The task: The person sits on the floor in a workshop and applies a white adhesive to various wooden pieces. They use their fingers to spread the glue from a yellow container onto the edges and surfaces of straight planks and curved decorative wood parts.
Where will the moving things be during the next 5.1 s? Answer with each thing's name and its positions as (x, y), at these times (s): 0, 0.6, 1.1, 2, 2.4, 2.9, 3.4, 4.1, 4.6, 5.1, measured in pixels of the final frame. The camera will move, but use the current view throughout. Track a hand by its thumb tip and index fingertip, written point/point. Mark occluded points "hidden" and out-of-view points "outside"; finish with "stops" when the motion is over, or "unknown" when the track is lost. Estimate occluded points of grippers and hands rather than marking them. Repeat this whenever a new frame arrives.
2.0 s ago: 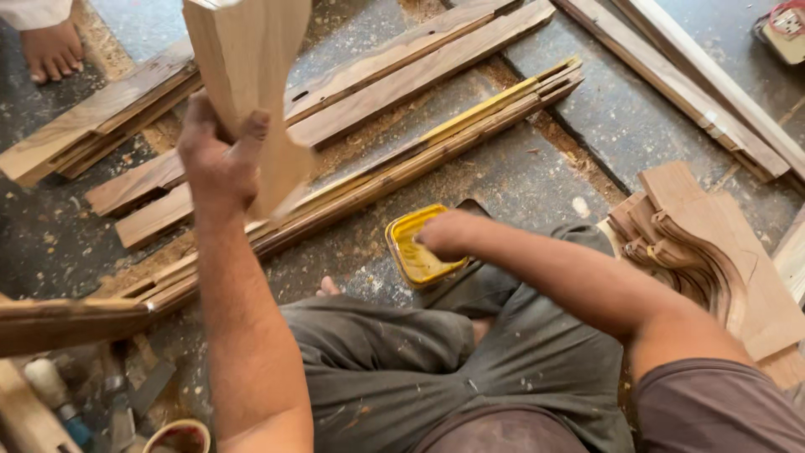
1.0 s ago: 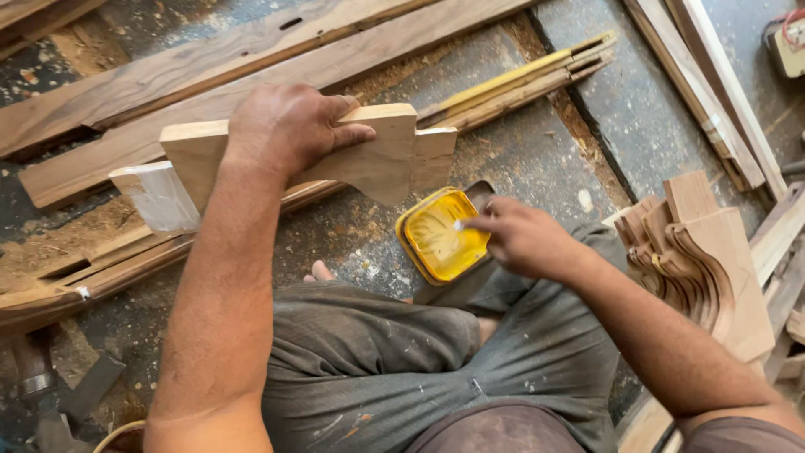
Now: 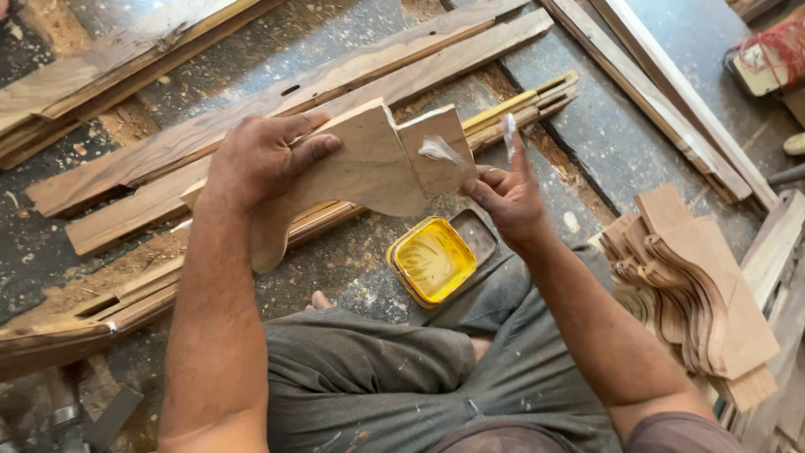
curved wooden piece with tenon ends: (337, 164) (300, 117) (216, 69) (268, 192) (272, 191) (263, 204) (253, 213) (227, 219) (228, 207) (228, 205)
left hand: (329, 149)/(320, 132) (355, 109)/(308, 88) (345, 167)/(313, 118) (322, 222)/(271, 185) (317, 223)/(271, 193) (314, 223)/(259, 209) (302, 227)/(259, 214) (282, 219)/(224, 228) (286, 211)/(228, 205) (290, 213)/(235, 208)
right hand: (469, 188)/(514, 124) (431, 136)/(512, 2) (390, 134)/outside (406, 295)/(398, 242) (414, 289)/(393, 250) (405, 334)/(383, 276) (413, 317)/(393, 266) (345, 294)/(354, 249) (426, 287)/(419, 283) (449, 293)/(448, 290)

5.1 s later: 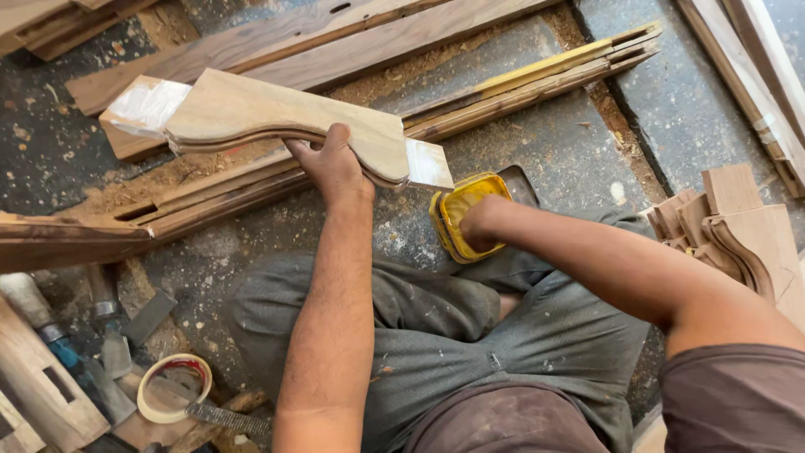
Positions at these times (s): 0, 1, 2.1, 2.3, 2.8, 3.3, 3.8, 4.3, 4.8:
curved wooden piece with tenon ends: (279, 113) (309, 120) (311, 129) (311, 130) (327, 121) (325, 110) (319, 104) (333, 98) (324, 90)
left hand: (344, 131)/(283, 118) (367, 146)/(305, 132) (357, 141)/(310, 142) (356, 142)/(312, 141) (373, 143)/(327, 118) (376, 144)/(326, 109) (379, 145)/(323, 112) (385, 145)/(337, 105) (384, 145)/(329, 106)
right hand: (485, 243)/(482, 241) (469, 222)/(446, 199) (411, 235)/(419, 198) (414, 230)/(415, 194) (473, 225)/(457, 181) (473, 250)/(468, 206) (455, 261)/(463, 205) (494, 208)/(478, 172) (480, 236)/(463, 214)

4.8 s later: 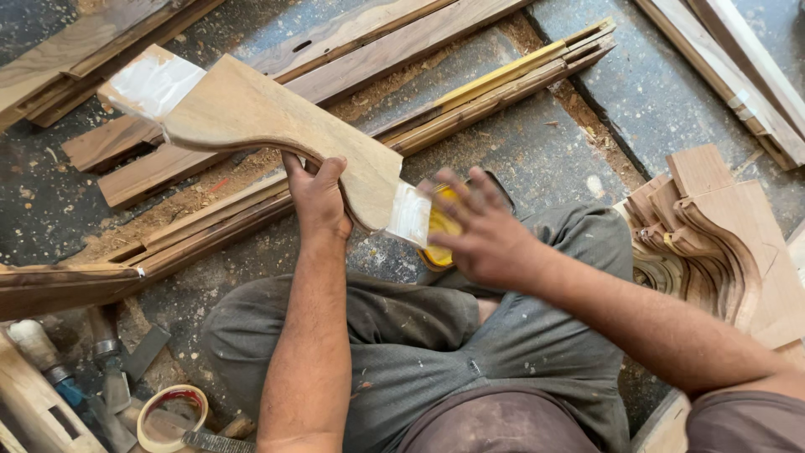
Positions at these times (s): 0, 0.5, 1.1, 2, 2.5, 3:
curved wooden piece with tenon ends: (279, 123) (319, 151) (235, 124) (263, 116) (259, 129) (273, 121)
left hand: (343, 168)/(289, 137) (358, 196)/(326, 152) (290, 168)/(231, 129) (321, 168)/(279, 129) (317, 169)/(284, 133) (326, 168)/(289, 133)
right hand: (445, 247)/(426, 227) (464, 254)/(451, 213) (437, 241)/(441, 239) (433, 237)/(414, 205) (424, 270)/(408, 231) (425, 265)/(410, 209)

